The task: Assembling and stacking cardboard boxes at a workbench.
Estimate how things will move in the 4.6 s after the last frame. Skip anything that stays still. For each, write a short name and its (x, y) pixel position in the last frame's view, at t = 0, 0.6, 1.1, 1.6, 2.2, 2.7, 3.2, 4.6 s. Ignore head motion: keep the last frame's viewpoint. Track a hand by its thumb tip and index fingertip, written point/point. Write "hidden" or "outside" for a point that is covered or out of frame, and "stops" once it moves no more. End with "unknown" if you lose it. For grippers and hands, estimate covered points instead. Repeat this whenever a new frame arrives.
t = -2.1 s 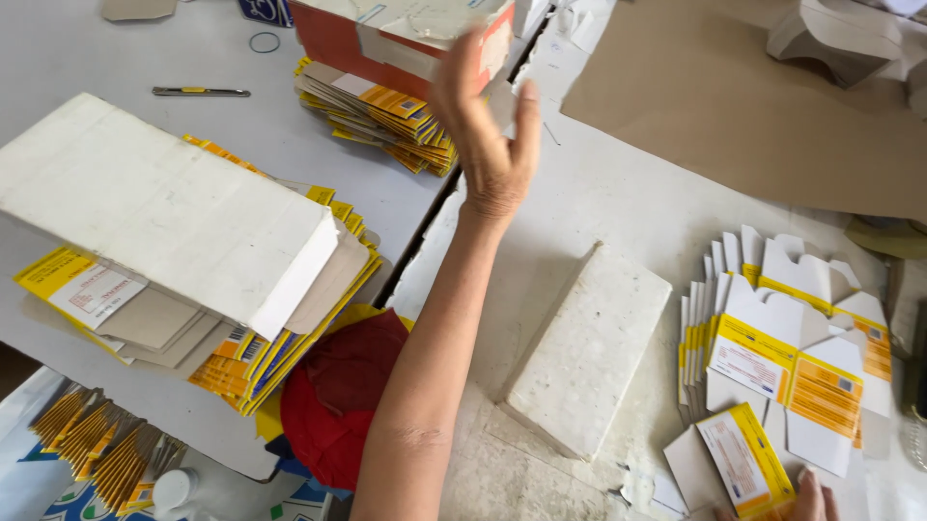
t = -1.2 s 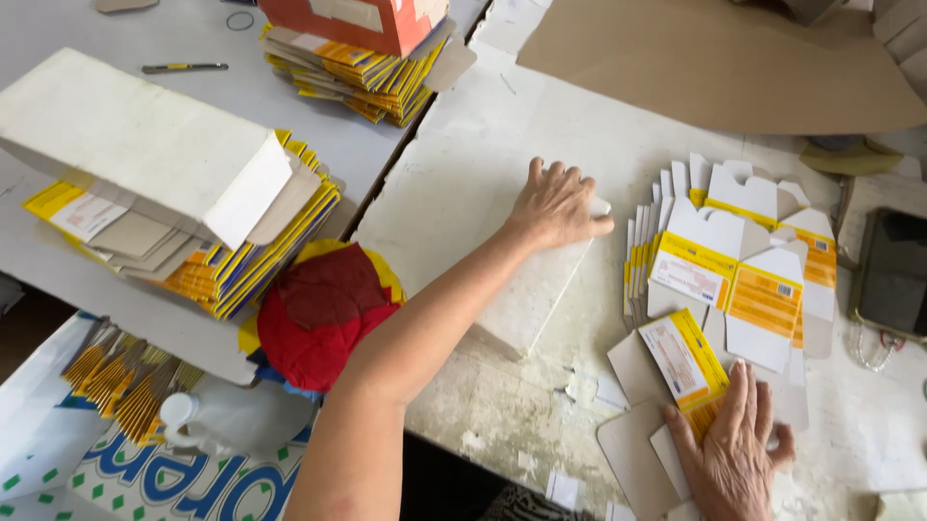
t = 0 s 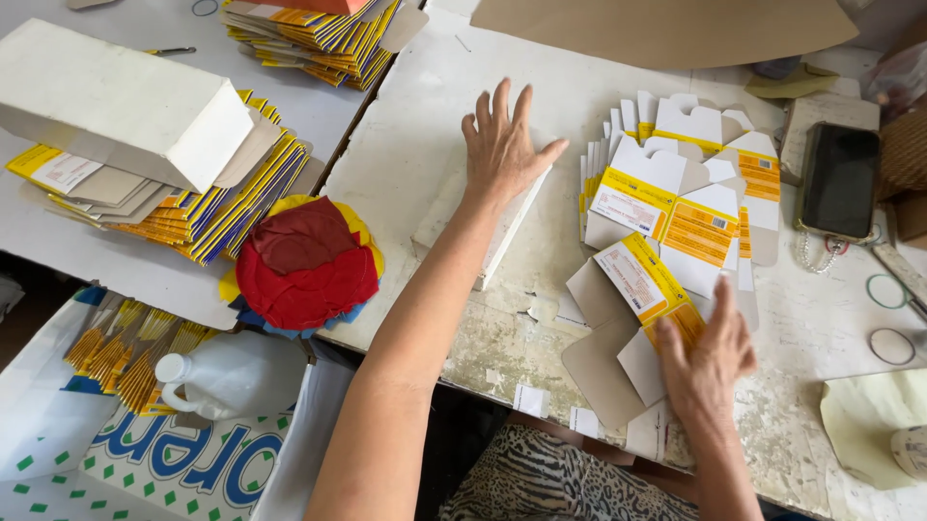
white rectangular block: (490, 217) (487, 197) (438, 171) (455, 176) (385, 150) (446, 171) stops
yellow and white carton: (649, 307) (627, 289) (380, 139) (380, 139) (445, 142) (505, 174) (515, 191) (515, 191)
yellow and white carton: (665, 221) (665, 221) (665, 221) (682, 212) (670, 213) (670, 213) (689, 214) (671, 432)
left hand: (561, 151)/(523, 99) (512, 214)/(481, 124) (479, 167)/(429, 113) (500, 194)/(453, 113) (423, 171)/(361, 110) (475, 177)/(443, 118) (535, 189)/(533, 160) (647, 365)/(649, 324)
right hand: (647, 331)/(719, 284) (694, 302)/(766, 256) (543, 181)/(599, 101) (661, 254)/(761, 193) (448, 161)/(493, 98) (524, 192)/(535, 121) (693, 265)/(780, 209) (718, 383)/(765, 333)

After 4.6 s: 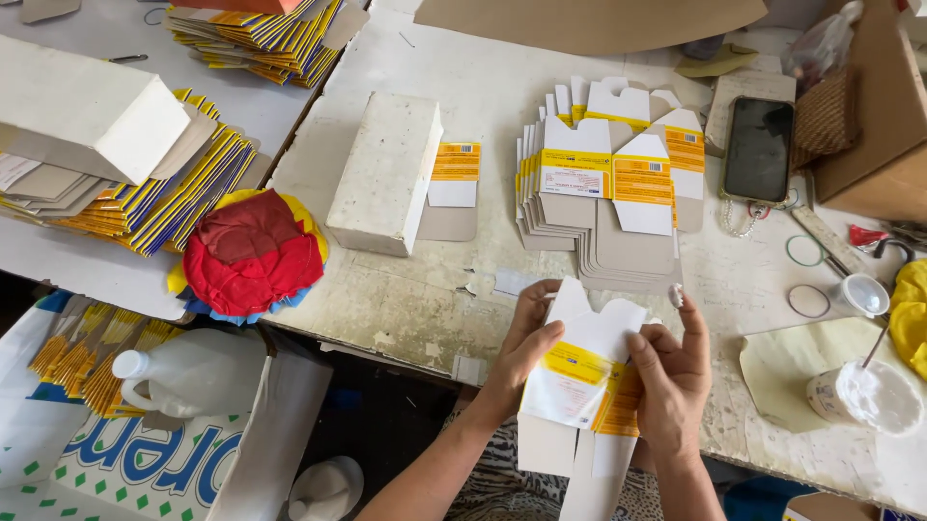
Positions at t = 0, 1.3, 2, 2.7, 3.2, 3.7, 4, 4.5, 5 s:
yellow and white carton: (591, 391) (621, 376) (611, 371) (590, 372) (591, 387) (590, 394) (591, 392) (577, 387) (586, 403)
left hand: (559, 326)/(566, 291) (602, 330)/(594, 357) (573, 341)/(563, 300) (552, 344)/(561, 310) (576, 396)/(558, 330) (574, 400)/(559, 336) (573, 399)/(549, 347) (539, 359)/(534, 347) (538, 359)/(541, 359)
right hand: (636, 344)/(677, 295) (681, 320)/(706, 289) (650, 353)/(705, 308) outside/(903, 392) (688, 357)/(674, 336) (705, 382)/(682, 370) (594, 351)/(561, 326) (585, 374)/(635, 317) (694, 362)/(746, 344)

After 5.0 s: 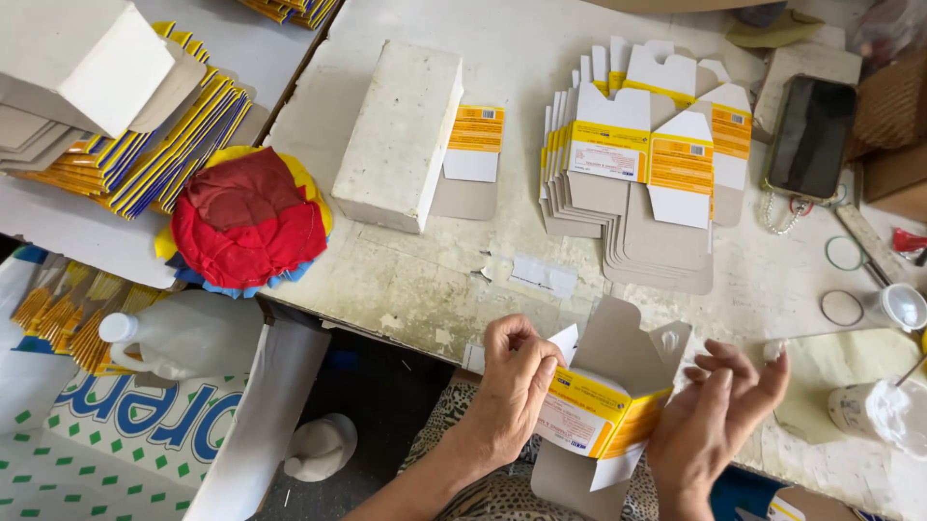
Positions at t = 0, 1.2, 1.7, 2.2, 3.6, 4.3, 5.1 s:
yellow and white carton: (601, 410) (527, 164) (472, 180) stops
yellow and white carton: (645, 159) (645, 159) (645, 159) (667, 195) (606, 401) (607, 399) (604, 381)
left hand: (554, 362)/(557, 363) (429, 182)/(385, 100) (429, 188)/(405, 111) (440, 164)/(407, 108) (587, 358)/(596, 377) (567, 367)/(574, 338) (560, 350)/(572, 316)
right hand: (722, 373)/(778, 356) (566, 136)/(610, 76) (499, 139)/(525, 66) (712, 228)/(792, 175) (688, 368)/(744, 326) (648, 366)/(720, 317) (721, 359)/(711, 329)

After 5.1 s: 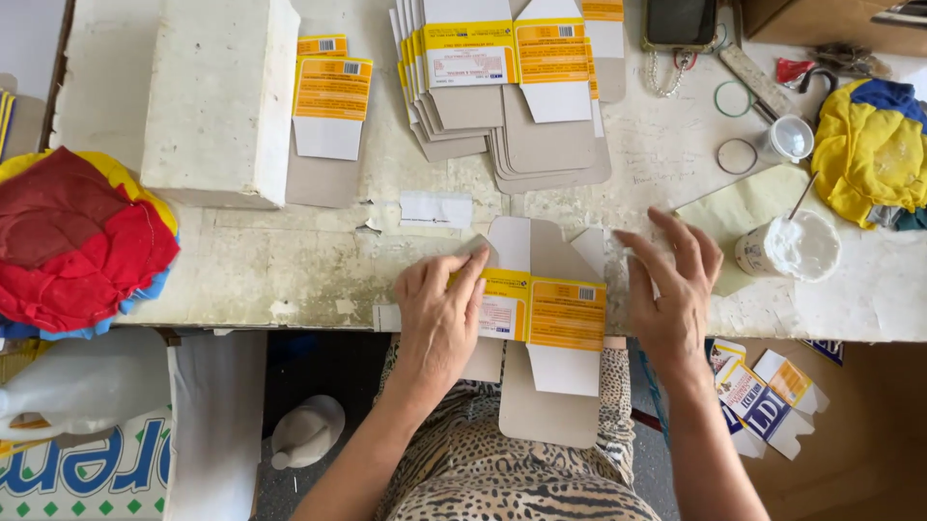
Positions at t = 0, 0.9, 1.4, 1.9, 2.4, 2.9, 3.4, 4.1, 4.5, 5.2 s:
white rectangular block: (220, 95) (220, 95) (220, 95) (220, 95) (220, 95) (212, 72) (235, 83) (218, 93) stops
yellow and white carton: (527, 313) (523, 315) (505, 346) (525, 376) (465, 310) (346, 105) (328, 135) stops
yellow and white carton: (513, 58) (513, 58) (513, 58) (513, 58) (513, 58) (513, 58) (513, 58) (537, 254) (519, 305) (541, 314)
left hand: (480, 290)/(483, 253) (508, 314)/(473, 284) (477, 313)/(468, 307) (495, 324)/(492, 322) (424, 269)/(390, 209) (248, 128)/(172, 63) (300, 160)/(214, 85) (481, 232)/(477, 178) (457, 261)/(499, 241) (497, 286)/(475, 209)
right hand: (636, 262)/(621, 234) (540, 288)/(491, 259) (545, 304)/(576, 250) (613, 289)/(666, 226) (527, 251)/(567, 156) (405, 55)/outside (495, 84)/outside (586, 303)/(676, 183) (584, 289)/(630, 210) (587, 301)/(661, 205)

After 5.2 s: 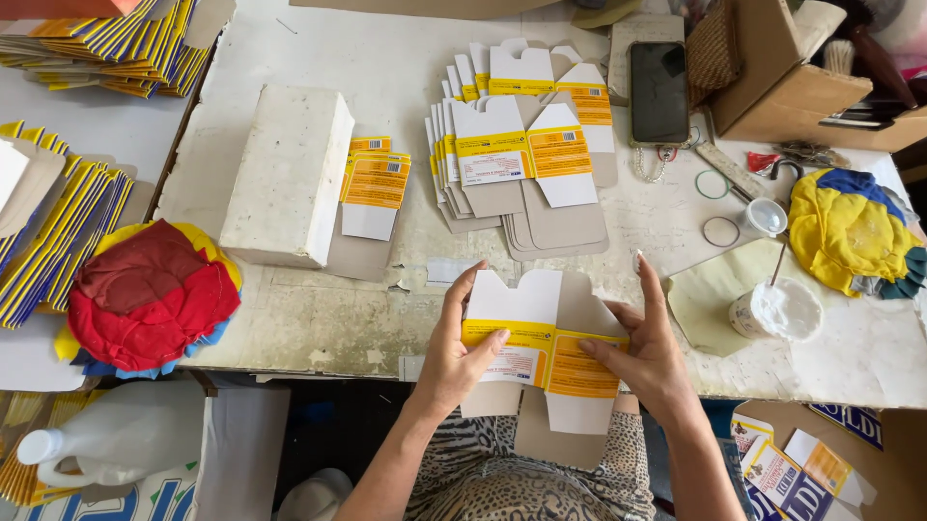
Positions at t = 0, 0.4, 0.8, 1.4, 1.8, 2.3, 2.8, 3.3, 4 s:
yellow and white carton: (546, 359) (540, 361) (541, 364) (536, 367) (539, 368) (521, 362) (532, 378) (514, 382) (410, 209)
left hand: (505, 333)/(484, 266) (496, 336)/(495, 304) (527, 377)/(499, 321) (524, 381)/(496, 324) (525, 380)/(491, 335) (512, 372)/(478, 337) (481, 352)/(487, 344) (458, 347)/(458, 344) (320, 212)/(262, 162)
right hand: (588, 347)/(645, 261) (784, 361)/(765, 329) (797, 346)/(773, 310) (628, 326)/(597, 310) (575, 322)/(537, 299) (543, 344)/(559, 287) (591, 334)/(630, 298) (553, 322)/(578, 267) (445, 173)/(478, 108)

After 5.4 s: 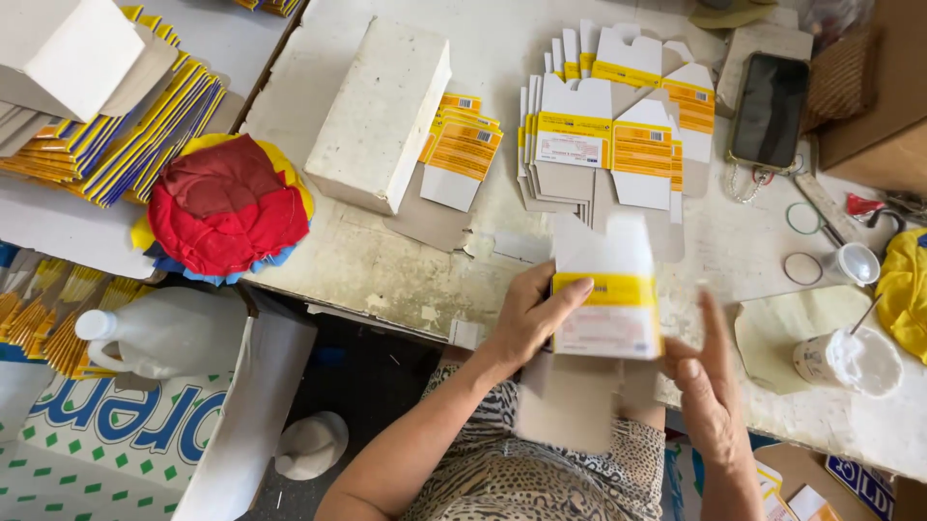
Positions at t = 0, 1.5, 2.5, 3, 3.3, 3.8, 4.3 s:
yellow and white carton: (601, 321) (583, 351) (578, 348) (582, 349) (581, 350) (582, 378) (595, 399)
left hand: (583, 286)/(595, 285) (562, 333)/(548, 286) (564, 352)/(549, 292) (566, 353)/(540, 313) (553, 335)/(534, 311) (543, 328)/(548, 325) (566, 334)/(562, 333)
right hand: (682, 354)/(729, 289) (873, 388)/(852, 347) (680, 319)/(649, 300) (585, 318)/(555, 280) (596, 335)/(621, 286) (596, 355)/(638, 305) (677, 321)/(721, 280)

